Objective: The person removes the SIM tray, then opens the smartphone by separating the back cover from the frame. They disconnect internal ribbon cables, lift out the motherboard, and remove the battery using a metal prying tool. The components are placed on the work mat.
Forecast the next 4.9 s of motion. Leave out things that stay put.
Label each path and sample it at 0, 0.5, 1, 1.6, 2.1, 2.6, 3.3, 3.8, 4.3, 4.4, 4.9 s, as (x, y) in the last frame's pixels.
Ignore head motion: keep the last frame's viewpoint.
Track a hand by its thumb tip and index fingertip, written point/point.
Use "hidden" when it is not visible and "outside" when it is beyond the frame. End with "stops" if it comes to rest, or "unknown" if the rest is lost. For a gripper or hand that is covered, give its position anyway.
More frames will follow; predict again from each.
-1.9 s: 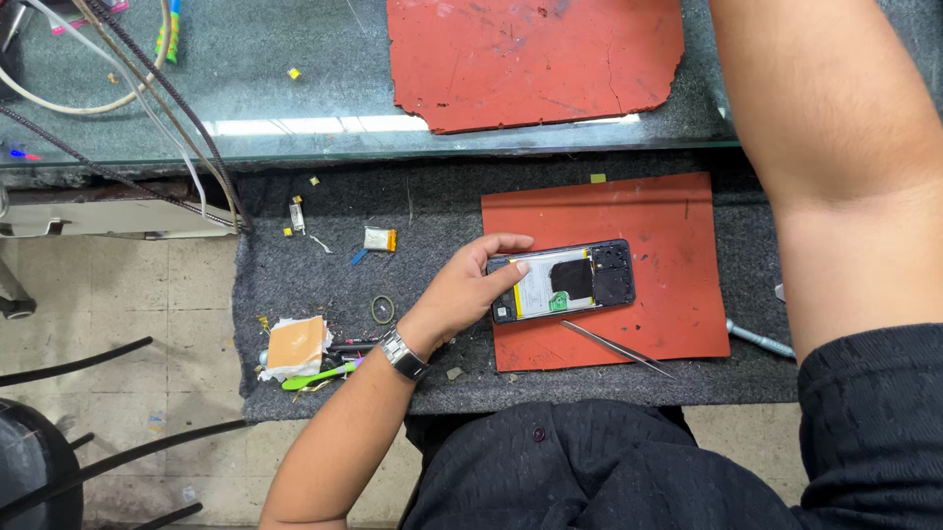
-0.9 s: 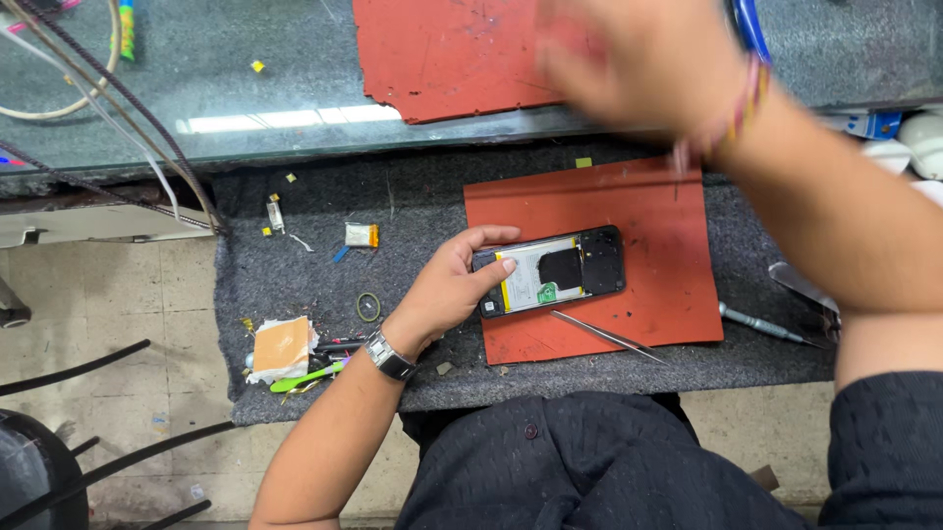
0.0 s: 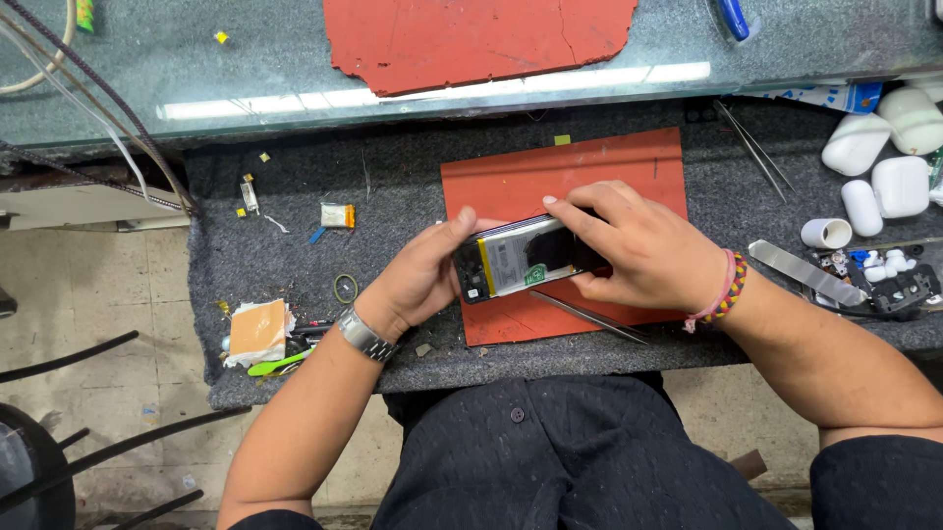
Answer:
smartphone: (528, 255) (535, 259) (527, 238) (501, 228) (505, 216) (545, 248) (526, 254) (498, 209) (529, 227) (533, 229) (521, 232)
metal tweezers: (588, 317) (588, 317) (588, 317) (574, 305) (641, 223) stops
left hand: (468, 211)/(519, 231) (538, 247)/(567, 244) (506, 257)/(550, 218) (499, 216)/(531, 199) (501, 220)/(518, 189) (469, 205)/(560, 233) (517, 224)/(551, 232) (481, 188)/(525, 184) (531, 211)/(543, 184) (535, 216)/(545, 185) (530, 225)/(519, 180)
right hand: (580, 275)/(547, 202) (581, 253)/(556, 217) (589, 216)/(604, 155) (586, 317)/(586, 300) (567, 283)/(550, 251) (606, 233)/(593, 213) (551, 279)/(580, 271) (564, 266)/(587, 260) (555, 320)/(570, 311) (567, 326)/(571, 314) (564, 331)/(565, 314)

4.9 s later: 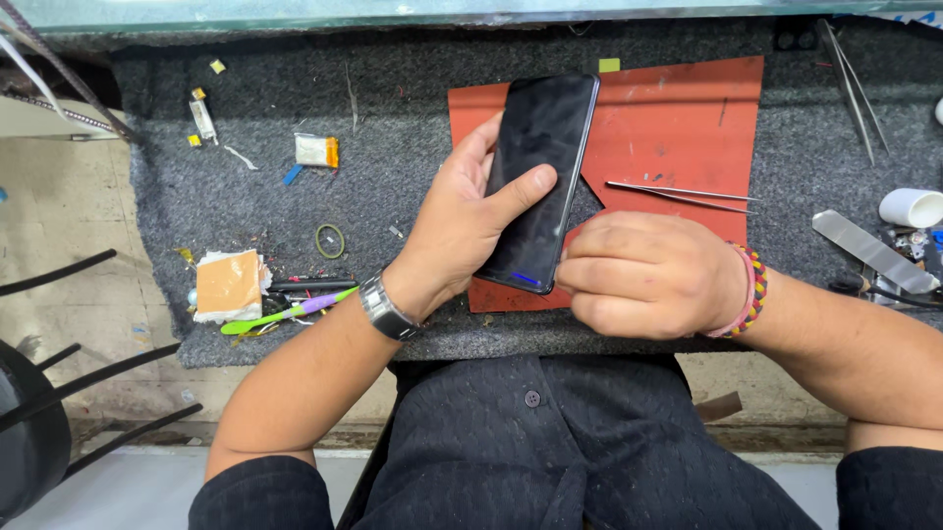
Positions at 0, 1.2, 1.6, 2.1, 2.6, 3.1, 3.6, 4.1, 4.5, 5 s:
smartphone: (539, 183) (505, 152) (504, 151) (507, 151) (503, 150) (535, 180) (532, 176) (542, 168) (526, 179) (489, 149)
metal tweezers: (679, 194) (679, 194) (679, 194) (679, 194) (679, 194) (679, 194) (679, 194) (679, 194) (679, 194) (658, 188)
left hand: (551, 175)/(541, 115) (511, 151)/(468, 77) (509, 149)/(463, 76) (514, 150)/(468, 77) (499, 146)/(472, 87) (531, 172)/(514, 108) (530, 165)/(517, 103) (534, 178)/(511, 99) (503, 179)/(503, 101) (455, 148)/(460, 83)
right hand: (581, 307)/(586, 290) (572, 219)/(555, 208) (577, 214)/(555, 196) (570, 218)/(552, 199) (594, 217)/(550, 196) (571, 274)/(530, 222) (565, 269)/(551, 255) (567, 239)/(562, 244) (625, 162)/(629, 137) (636, 215)/(643, 184)

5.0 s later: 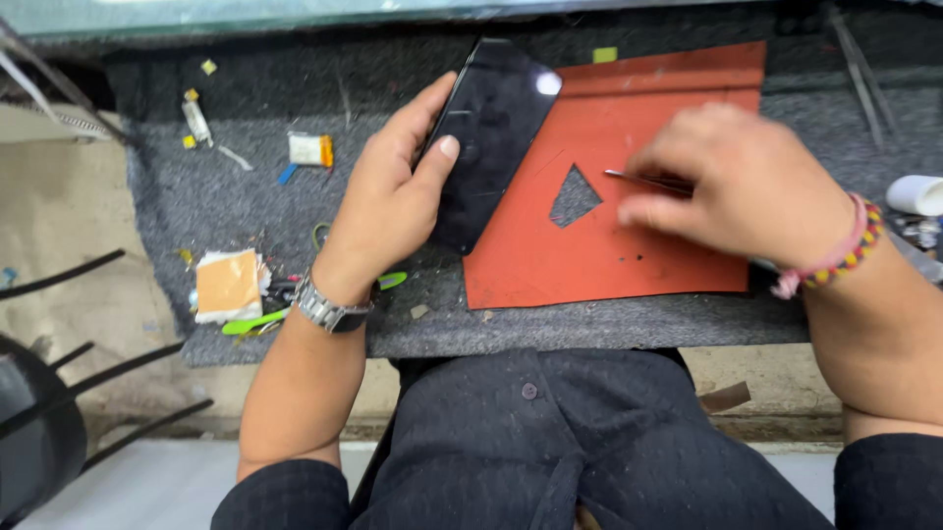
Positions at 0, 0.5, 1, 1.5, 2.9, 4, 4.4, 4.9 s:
smartphone: (486, 143) (525, 169) (535, 168) (541, 179) (542, 183) (487, 133) stops
SIM tray: hidden hidden hidden hidden hidden (562, 194) (553, 197) (581, 158)
metal tweezers: (656, 181) (665, 151) (712, 169) stops
left hand: (451, 143)/(455, 76) (506, 158)/(523, 118) (529, 164)/(522, 111) (536, 174)/(526, 119) (539, 188)/(525, 120) (487, 156)/(434, 82) (490, 157)/(437, 82) (483, 159)/(442, 84)
right hand: (637, 207)/(643, 176) (686, 152)/(691, 149) (587, 284)/(579, 268) (578, 299)/(577, 284) (570, 302)/(561, 291) (572, 191)/(541, 178) (560, 193)/(545, 190) (593, 150)/(582, 152)

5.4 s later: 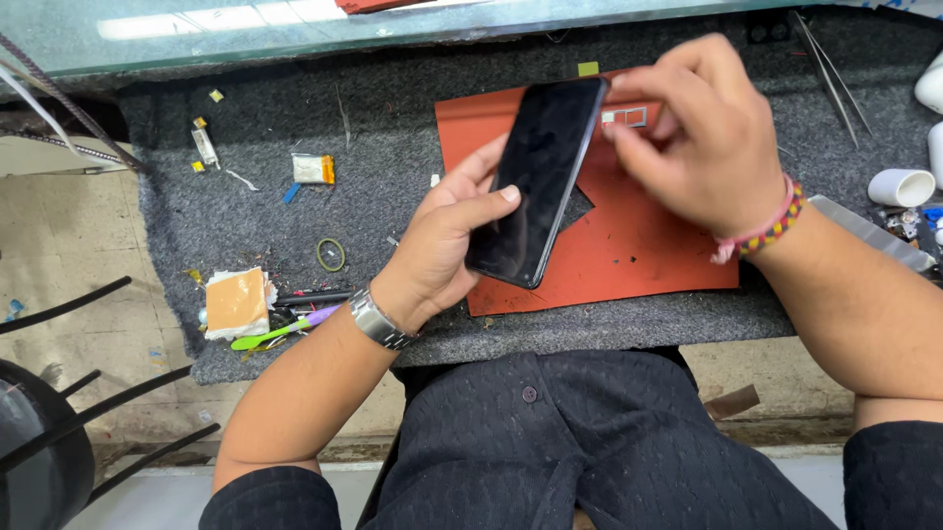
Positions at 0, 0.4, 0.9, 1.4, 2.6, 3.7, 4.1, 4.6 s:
smartphone: (536, 183) (553, 187) (549, 186) (548, 187) (551, 211) (542, 228) (551, 229) (532, 229)
left hand: (517, 196)/(530, 134) (538, 193)/(551, 143) (536, 190)/(548, 139) (538, 192)/(545, 138) (541, 218)/(559, 154) (556, 248)/(573, 192) (554, 249)/(570, 224) (522, 214)/(579, 221)
right hand: (612, 139)/(624, 107) (581, 288)/(586, 278) (582, 280)/(589, 274) (578, 283)/(580, 274) (612, 173)/(623, 175) (592, 195)/(626, 168) (593, 195)/(629, 150) (586, 206)/(624, 142)

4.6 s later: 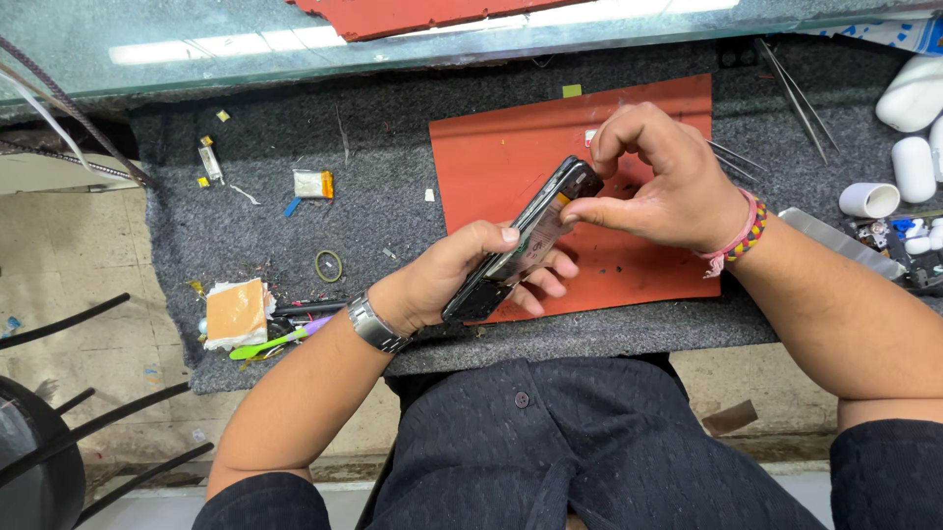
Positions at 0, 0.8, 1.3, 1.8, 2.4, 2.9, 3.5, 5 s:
smartphone: (523, 241) (531, 239) (483, 188) (490, 188) (543, 213) (543, 242) (568, 227) (555, 227)
left hand: (513, 227)/(569, 233) (542, 256)/(574, 236) (484, 188)/(501, 124) (459, 188)/(489, 121) (431, 166)/(557, 189) (525, 241)/(575, 204) (551, 279)/(568, 190) (547, 271)/(552, 178)
right hand: (574, 219)/(608, 158) (575, 200)/(611, 162) (552, 237)/(555, 192) (526, 292)/(539, 161) (595, 240)/(562, 151) (580, 230)/(582, 199) (576, 237)/(604, 231) (594, 215)/(607, 199)

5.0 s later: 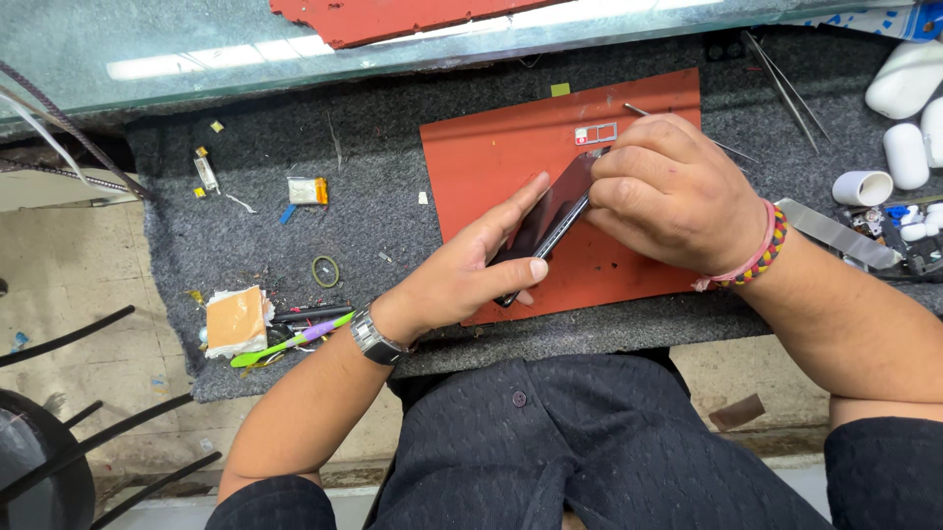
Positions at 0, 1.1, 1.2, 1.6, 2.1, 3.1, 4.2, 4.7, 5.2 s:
smartphone: (550, 225) (553, 213) (557, 212) (517, 192) (524, 203) (541, 280) (529, 225) (514, 210) (513, 208)
black phone back frame: hidden hidden hidden (524, 196) (532, 204) (555, 149) (568, 149) stops
left hand: (542, 269)/(546, 177) (528, 255)/(534, 173) (524, 249)/(536, 173) (468, 199)/(539, 175) (449, 175)/(541, 189) (479, 261)/(568, 260) (480, 212)/(569, 211) (465, 171)/(556, 189) (462, 171)/(552, 184)
right hand: (588, 213)/(599, 196) (585, 194)/(626, 152) (578, 195)/(625, 145) (578, 220)/(589, 98) (593, 213)/(584, 114) (617, 201)/(613, 83) (611, 182)/(581, 153) (595, 199)/(584, 160) (574, 240)/(548, 180)

